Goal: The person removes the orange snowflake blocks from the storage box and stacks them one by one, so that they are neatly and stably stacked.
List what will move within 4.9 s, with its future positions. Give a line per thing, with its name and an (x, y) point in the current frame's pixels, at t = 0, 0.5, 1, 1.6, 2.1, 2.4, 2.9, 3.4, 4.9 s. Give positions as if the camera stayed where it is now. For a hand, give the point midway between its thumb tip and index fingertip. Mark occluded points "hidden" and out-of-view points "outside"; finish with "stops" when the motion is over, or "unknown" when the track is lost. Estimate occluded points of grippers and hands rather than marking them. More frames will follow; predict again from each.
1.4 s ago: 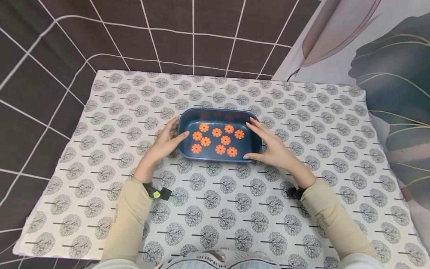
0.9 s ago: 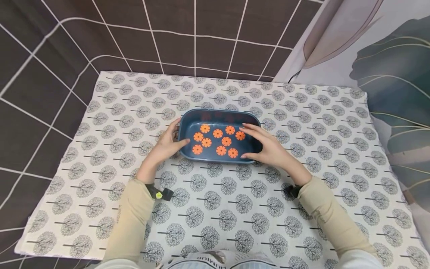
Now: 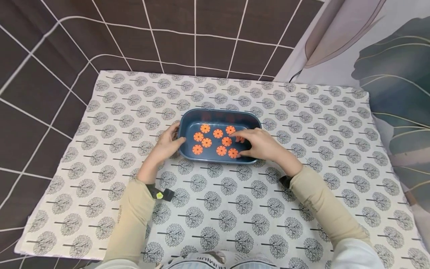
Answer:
orange snowflake block: (233, 153) (233, 153) (233, 153) (233, 153) (234, 154) (234, 153) (233, 152) (232, 151) (266, 141)
right hand: (237, 146) (235, 148) (233, 153) (234, 156) (237, 156) (236, 154) (234, 154) (233, 153) (269, 144)

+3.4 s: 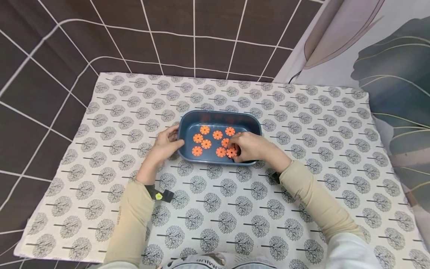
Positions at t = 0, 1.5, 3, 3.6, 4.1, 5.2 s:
orange snowflake block: (231, 152) (265, 142) (272, 147) (269, 147) stops
right hand: (233, 154) (269, 146) (274, 151) (272, 149) stops

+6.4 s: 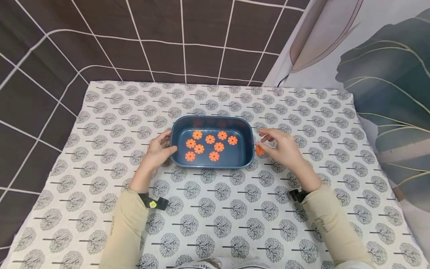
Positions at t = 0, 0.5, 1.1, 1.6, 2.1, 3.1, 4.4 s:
right hand: (260, 139) (244, 140) (224, 147) (214, 152) (211, 154) (213, 158) (212, 161)

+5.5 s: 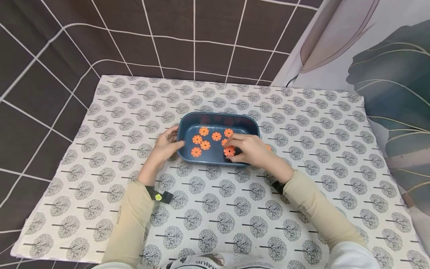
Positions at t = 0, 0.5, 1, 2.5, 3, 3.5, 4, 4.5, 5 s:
orange snowflake block: (229, 152) (241, 149) (258, 146) (267, 148) stops
right hand: (227, 153) (241, 151) (258, 148) (267, 150) (266, 150) (265, 150) (265, 151) (269, 139) (258, 128)

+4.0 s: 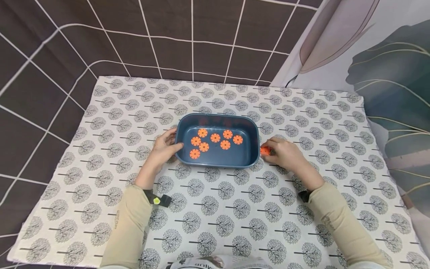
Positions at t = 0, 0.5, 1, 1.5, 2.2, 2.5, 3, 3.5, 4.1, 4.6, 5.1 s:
orange snowflake block: (238, 140) (238, 140) (238, 140) (238, 140) (238, 140) (238, 140) (236, 139) (234, 138) (235, 140) (236, 137) (251, 138)
right hand: (265, 152) (268, 141) (257, 130) (240, 134) (236, 141) (236, 139) (237, 138) (237, 140) (236, 144) (235, 139) (253, 139)

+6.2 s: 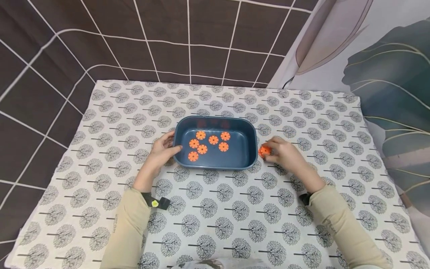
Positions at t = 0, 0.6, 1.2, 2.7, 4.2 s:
right hand: (266, 152) (264, 153) (264, 153) (243, 135) (222, 149)

